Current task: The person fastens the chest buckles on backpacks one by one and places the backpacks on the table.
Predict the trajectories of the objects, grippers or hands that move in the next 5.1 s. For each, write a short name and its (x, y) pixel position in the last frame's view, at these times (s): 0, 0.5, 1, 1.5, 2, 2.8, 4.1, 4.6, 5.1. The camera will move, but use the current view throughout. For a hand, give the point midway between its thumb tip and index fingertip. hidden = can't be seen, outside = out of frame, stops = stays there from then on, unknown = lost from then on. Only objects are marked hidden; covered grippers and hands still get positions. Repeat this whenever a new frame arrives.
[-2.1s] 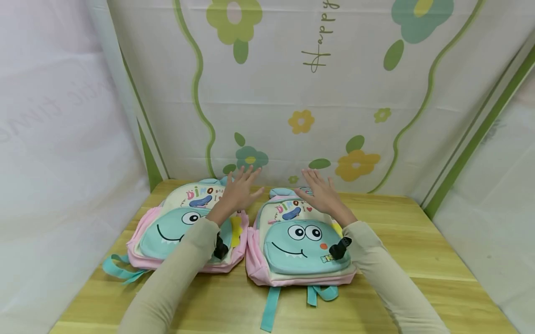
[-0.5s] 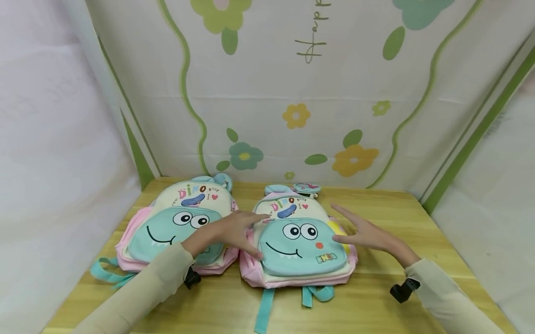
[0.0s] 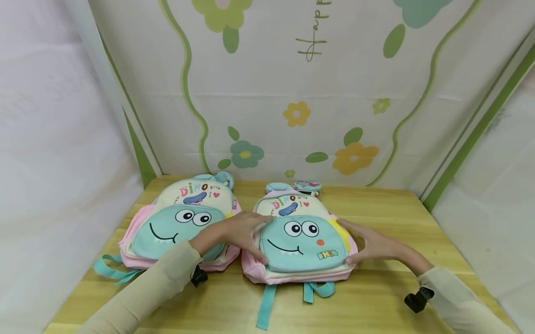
pink and teal dinosaur backpack: (298, 237) (300, 236) (301, 236) (306, 237) (315, 234) (312, 229) (325, 216) (310, 209) (298, 207)
left hand: (271, 239) (276, 243) (278, 244) (283, 244) (293, 246) (291, 247) (316, 240) (308, 240) (275, 180)
right hand: (344, 240) (346, 245) (346, 246) (355, 239) (362, 219) (348, 204) (322, 178) (294, 173) (275, 171)

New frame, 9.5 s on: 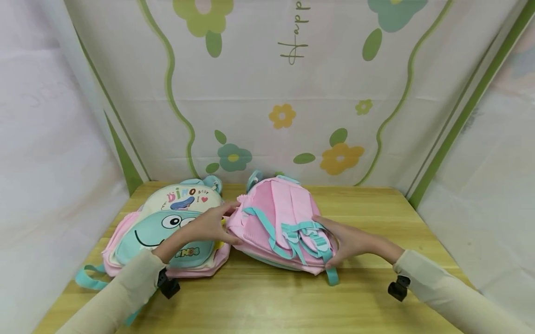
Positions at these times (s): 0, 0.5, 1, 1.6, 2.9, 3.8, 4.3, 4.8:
pink and teal dinosaur backpack: (281, 225) (291, 228) stops
left hand: (241, 223) (250, 230) (254, 237) (257, 242) (288, 223) (316, 228) (321, 234) (323, 236)
right hand: (320, 242) (329, 243) stops

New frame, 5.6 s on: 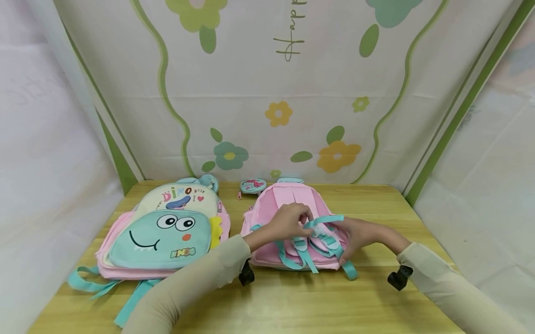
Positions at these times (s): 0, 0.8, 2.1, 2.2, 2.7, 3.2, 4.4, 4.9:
left hand: (313, 230) (298, 230) (283, 227) stops
right hand: (331, 243) (332, 240) (316, 237) (314, 235) (313, 239) (315, 241) (304, 240) (306, 239)

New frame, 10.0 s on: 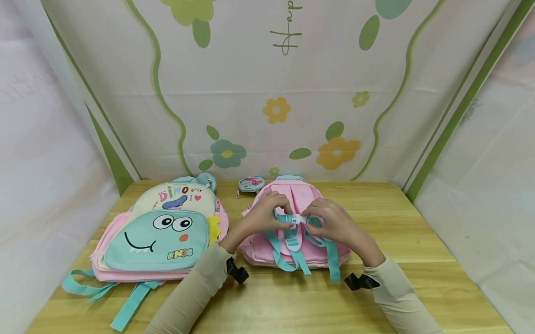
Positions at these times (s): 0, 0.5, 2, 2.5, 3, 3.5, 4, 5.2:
left hand: (291, 224) (292, 223) (301, 232) (300, 232) stops

